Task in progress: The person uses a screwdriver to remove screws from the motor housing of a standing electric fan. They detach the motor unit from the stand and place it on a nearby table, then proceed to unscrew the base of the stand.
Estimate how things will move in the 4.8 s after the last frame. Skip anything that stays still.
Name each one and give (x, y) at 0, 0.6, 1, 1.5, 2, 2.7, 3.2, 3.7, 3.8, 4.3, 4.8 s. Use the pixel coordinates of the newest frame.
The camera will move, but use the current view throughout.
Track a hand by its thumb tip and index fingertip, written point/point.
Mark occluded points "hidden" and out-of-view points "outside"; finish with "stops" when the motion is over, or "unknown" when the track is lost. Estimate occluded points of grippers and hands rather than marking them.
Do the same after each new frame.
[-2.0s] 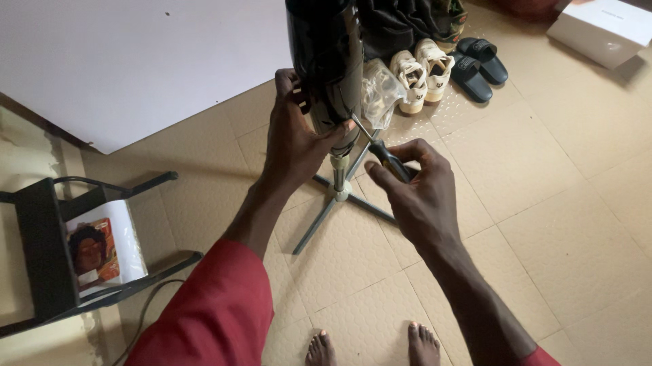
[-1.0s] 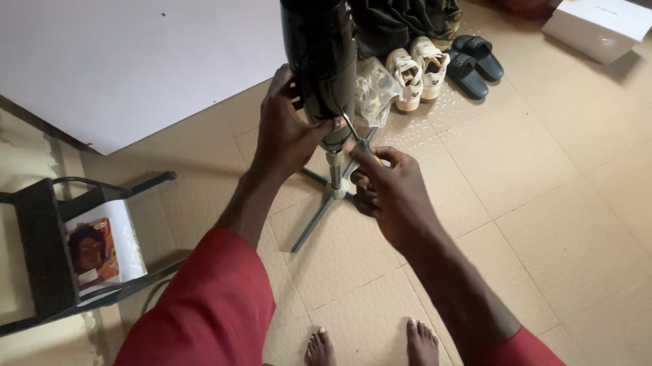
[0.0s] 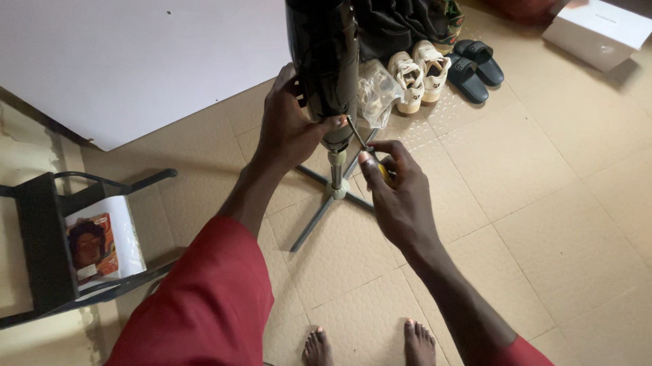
black and yellow screwdriver: (369, 154) (369, 143) (365, 145) (352, 164) (360, 151) (372, 140) (377, 134) (379, 132) (379, 132) (373, 137) (427, 162)
black fan motor unit with control column: (324, 59) (324, 60) (327, 58) (325, 59) (328, 59) (326, 58) (326, 58) (326, 59) (328, 58) (325, 55) (318, 33)
right hand: (363, 156)/(365, 149) (366, 154)/(364, 137) (360, 152)/(360, 142) (351, 158)/(342, 147) (357, 157)/(358, 145) (367, 151)/(366, 135) (373, 144)/(370, 126) (376, 138)/(369, 124) (379, 141)/(370, 128) (367, 143)/(363, 128) (399, 156)/(406, 166)

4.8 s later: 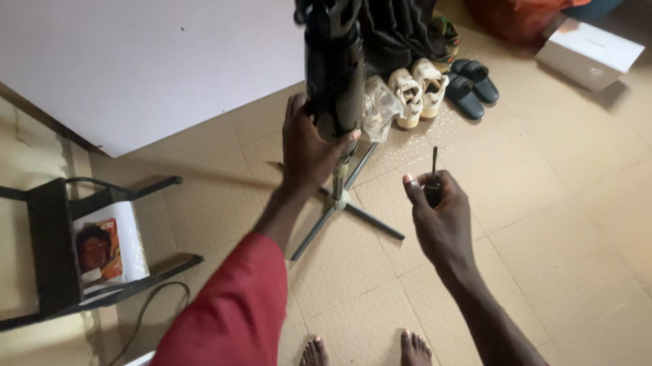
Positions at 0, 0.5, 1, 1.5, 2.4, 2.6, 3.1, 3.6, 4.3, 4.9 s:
black and yellow screwdriver: (433, 185) (377, 102) (390, 91) (398, 134) (371, 243) (388, 225) (376, 187) hidden hidden hidden
black fan motor unit with control column: (334, 66) (329, 19) (338, 17) (327, 9) (255, 121) (255, 114) (294, 77) (345, 136) (332, 149) (332, 149)
fan stand with cross base: (339, 195) (339, 195) (339, 195) (339, 195) (385, 211) (390, 209) (367, 216) (355, 222) (345, 229) (342, 229)
left hand: (360, 135)/(328, 98) (362, 135)/(316, 106) (355, 127)/(326, 71) (370, 131)/(337, 92) (380, 190)/(367, 184) (377, 205)/(361, 197) (351, 187)/(343, 174) (356, 170)/(354, 157) (355, 157)/(352, 164) (339, 154)/(337, 154)
right hand: (406, 178)/(413, 188) (327, 109)/(375, 65) (353, 100)/(369, 49) (372, 105)/(372, 97) (369, 216)/(361, 212) (376, 223)/(374, 211) (365, 204)/(364, 179) (342, 181)/(342, 169) (331, 185)/(336, 175) (335, 180)/(332, 178)

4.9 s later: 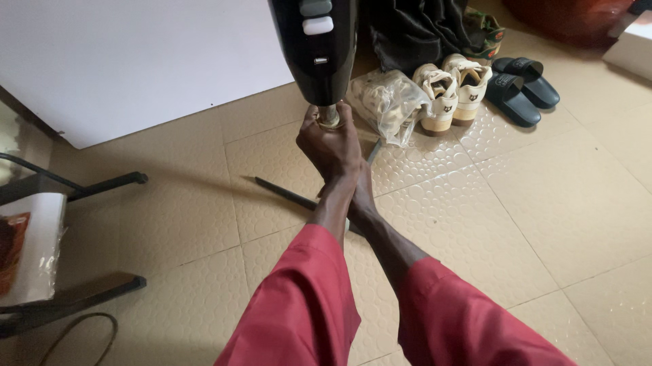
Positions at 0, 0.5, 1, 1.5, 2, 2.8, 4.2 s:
black fan motor unit with control column: (316, 41) (316, 41) (316, 41) (316, 41) (316, 41) (316, 41) outside
fan stand with cross base: (341, 213) (347, 211) (329, 207) (345, 207) (345, 207) (343, 213) (339, 213)
left hand: (342, 102)/(339, 107) (376, 131)/(357, 129) (350, 108)/(345, 118) (372, 126)/(358, 129) (366, 137)/(357, 132) (355, 109)/(354, 129) (365, 103)/(328, 87)
right hand: (337, 164)/(335, 163) (337, 166)/(335, 149) (338, 170)/(339, 158) (335, 175)/(335, 161) (318, 171)/(330, 164) (323, 164)/(331, 165) outside

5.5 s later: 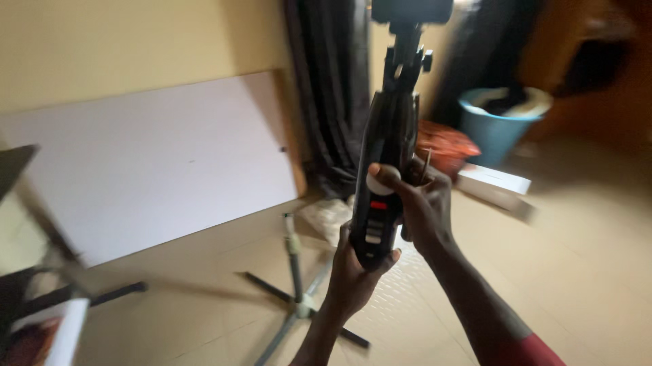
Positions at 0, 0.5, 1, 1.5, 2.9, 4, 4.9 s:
black and yellow screwdriver: (421, 183) outside hidden hidden hidden hidden (524, 340)
black fan motor unit with control column: (391, 137) outside hidden hidden hidden hidden hidden
left hand: (397, 251)/(368, 221) outside unknown
right hand: (378, 169)/(380, 165) outside unknown

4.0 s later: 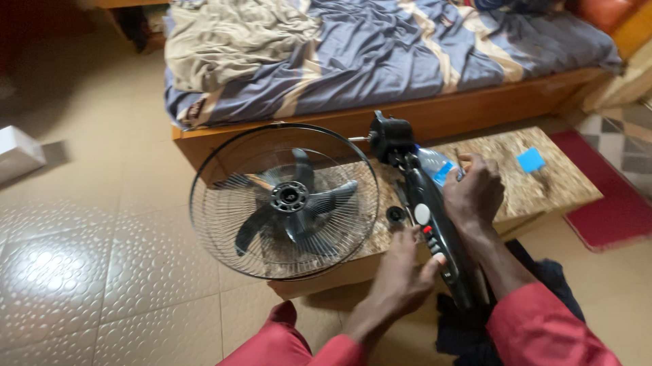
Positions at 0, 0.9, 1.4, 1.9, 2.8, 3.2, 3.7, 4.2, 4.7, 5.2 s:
left hand: (440, 257)/(415, 227) outside outside outside outside outside outside outside outside outside
right hand: (451, 167)/(462, 161) outside outside outside outside outside outside outside outside outside

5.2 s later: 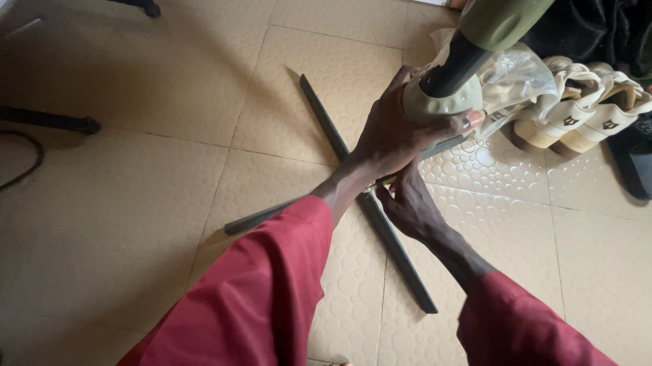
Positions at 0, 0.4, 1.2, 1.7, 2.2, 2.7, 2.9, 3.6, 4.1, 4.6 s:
pale green dome base cover: (443, 99) (446, 97) (440, 102) (445, 93) (443, 92) (438, 87) (436, 85) (446, 90) (446, 88) (453, 87)
left hand: (469, 129)/(438, 77) (473, 128)/(446, 79) (468, 134)/(440, 76) (465, 126)/(441, 73) (463, 126)/(437, 71) (474, 111)/(421, 62) (472, 110)/(419, 61) (474, 117)/(436, 54) stops
right hand: (383, 184)/(398, 146) (386, 172)/(398, 152) (381, 178)/(387, 159) (388, 184)/(382, 178) (363, 194)/(372, 195) (393, 181)/(401, 184) (395, 178)/(394, 178) (392, 183)/(393, 186) (387, 182)/(387, 187) (383, 192)/(395, 198)

